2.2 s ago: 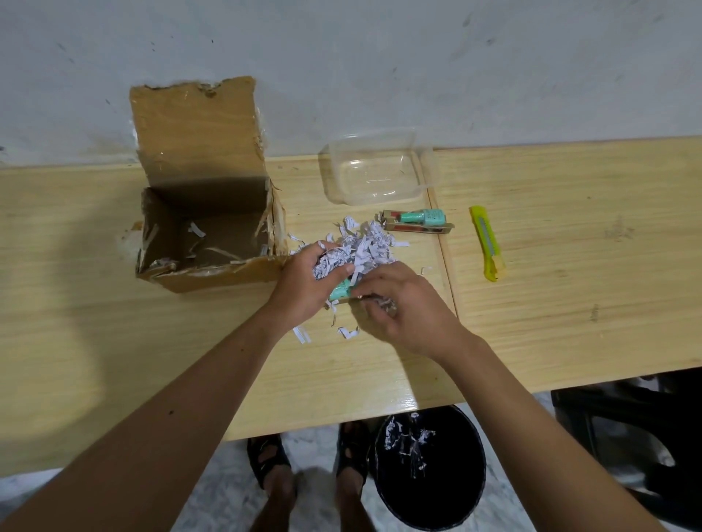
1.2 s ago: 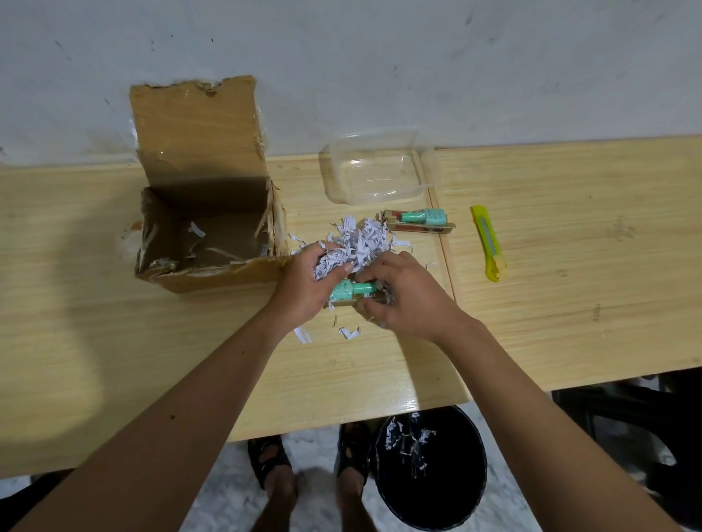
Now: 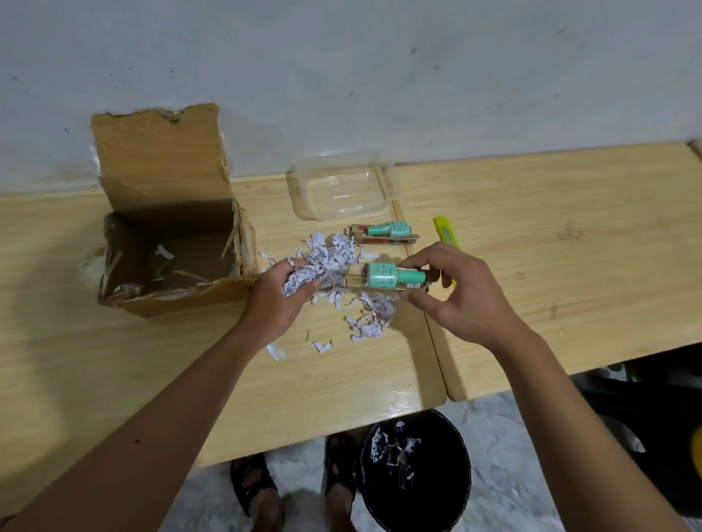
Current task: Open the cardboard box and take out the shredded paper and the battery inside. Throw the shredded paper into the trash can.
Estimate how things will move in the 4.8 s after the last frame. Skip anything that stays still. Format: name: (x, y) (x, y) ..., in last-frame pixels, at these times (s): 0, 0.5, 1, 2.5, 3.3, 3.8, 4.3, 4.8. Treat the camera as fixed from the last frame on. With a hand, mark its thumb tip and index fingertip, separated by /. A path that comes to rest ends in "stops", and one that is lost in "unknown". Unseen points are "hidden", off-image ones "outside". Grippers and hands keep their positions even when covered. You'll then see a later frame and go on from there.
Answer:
shredded white paper pile: (327, 263) (330, 268) (328, 268) (324, 277) (319, 273) (329, 293) (373, 294) (446, 378)
green battery in cardboard holder: (386, 277) (406, 245) (395, 245) stops
left hand: (319, 281)/(312, 267) (320, 281)/(312, 270) (318, 282)/(311, 271) (332, 321)/(292, 253) (315, 305)/(295, 249) (309, 317)/(304, 288) (352, 328)/(363, 298) (465, 436)/(490, 405)
right hand: (407, 296)/(403, 268) (420, 265)/(421, 240) (417, 256)/(424, 230) (345, 314)/(341, 232) (328, 307)/(322, 230) (329, 316)/(325, 282) (379, 331)/(387, 307) (493, 453)/(508, 424)

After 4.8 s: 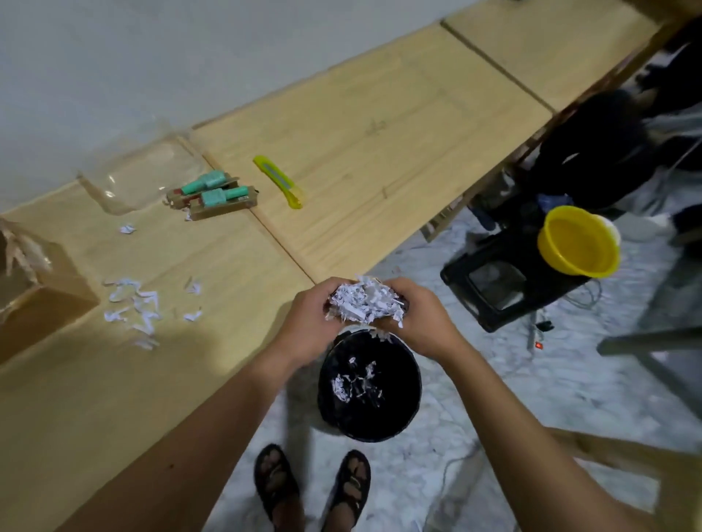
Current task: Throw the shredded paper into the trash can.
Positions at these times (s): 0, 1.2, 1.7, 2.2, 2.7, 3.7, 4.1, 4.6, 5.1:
shredded white paper pile: (365, 302) (360, 385) stops
small white paper scraps: (136, 307) (136, 307) (136, 307) (152, 305) (143, 306) (175, 286) (187, 303) (254, 298) (373, 328)
left hand: (350, 320)/(357, 286) (399, 358)/(395, 319) (199, 333)/(154, 298) (160, 371)/(85, 325) (161, 370)/(85, 325) (160, 365)/(95, 317) (164, 364)/(104, 322) (200, 341)/(175, 307) (312, 306)/(310, 273)
right hand: (372, 319)/(376, 292) (425, 371)/(427, 348) (251, 307)/(244, 266) (167, 328)/(152, 292) (132, 330)/(115, 310) (159, 279)/(140, 274) (185, 334)/(142, 302) (272, 329)/(253, 311) (374, 330)/(368, 326)

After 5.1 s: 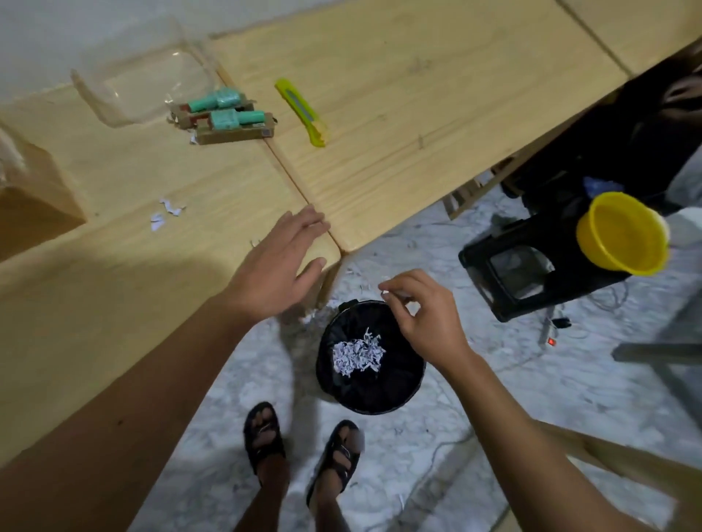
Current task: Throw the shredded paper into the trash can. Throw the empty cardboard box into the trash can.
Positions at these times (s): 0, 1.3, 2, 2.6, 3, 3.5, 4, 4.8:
left hand: (323, 256)/(324, 219) (265, 277)/(217, 215) (169, 293)/(98, 255) (171, 294)/(105, 255) (229, 264)/(202, 218) (314, 242)/(302, 208) (314, 243)/(304, 210) outside
right hand: (389, 294)/(383, 288) (344, 288)/(334, 277) (209, 232)/(194, 227) (167, 237)/(159, 234) (291, 257)/(283, 259) (412, 330)/(408, 326) (413, 320)/(412, 314) (45, 194)/(65, 142)

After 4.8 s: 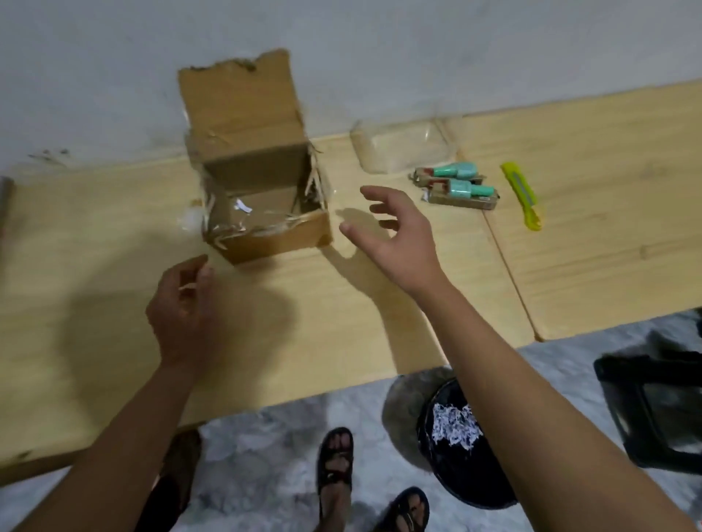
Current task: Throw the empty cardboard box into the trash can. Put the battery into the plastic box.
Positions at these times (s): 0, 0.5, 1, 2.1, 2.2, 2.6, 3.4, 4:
brown cardboard box: (261, 195) (282, 186) (278, 185) (440, 194) (500, 219) (580, 369) (462, 425) (462, 425)
left hand: (203, 269)/(205, 260) (182, 131)/(196, 130) (134, 122)/(180, 132) (437, 177)/(397, 134) (533, 208)/(496, 161) outside/(659, 346) (606, 412)/(570, 362) (493, 231)/(462, 194)
right hand: (344, 224)/(363, 188) (244, 154)/(291, 108) (280, 119)/(290, 104) (540, 192)/(556, 165) (643, 237)/(666, 210) outside (637, 460)/(660, 446) (573, 274)/(602, 248)

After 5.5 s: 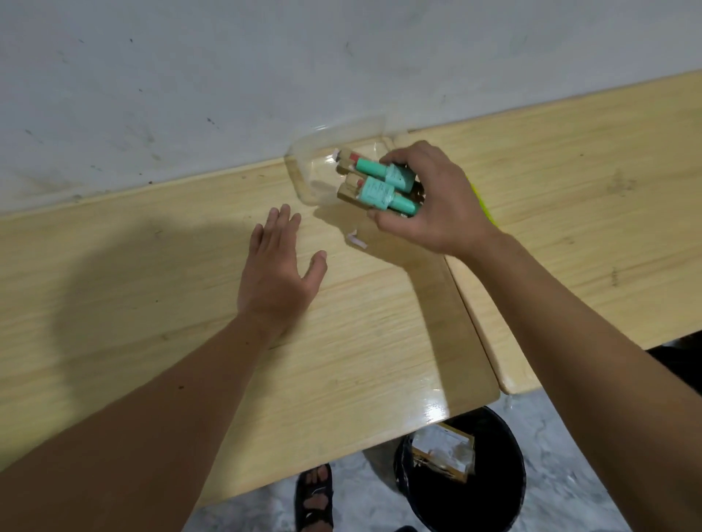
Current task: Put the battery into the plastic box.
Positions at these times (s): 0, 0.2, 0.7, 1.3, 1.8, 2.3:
green battery in cardboard holder: (381, 196) (362, 161) (337, 175) (345, 173) stops
green battery in cardboard holder: (378, 170) (358, 139) (335, 155) stops
left hand: (318, 252)/(293, 215) (317, 253)/(292, 217) (318, 250)/(294, 215) (319, 250)/(293, 216) (320, 247)/(298, 213) (475, 324)/(470, 281)
right hand: (375, 215)/(387, 169) (360, 180)/(364, 138) (341, 174)/(333, 142) (355, 191)/(359, 176) (362, 249)/(352, 245) (523, 384)/(519, 378)

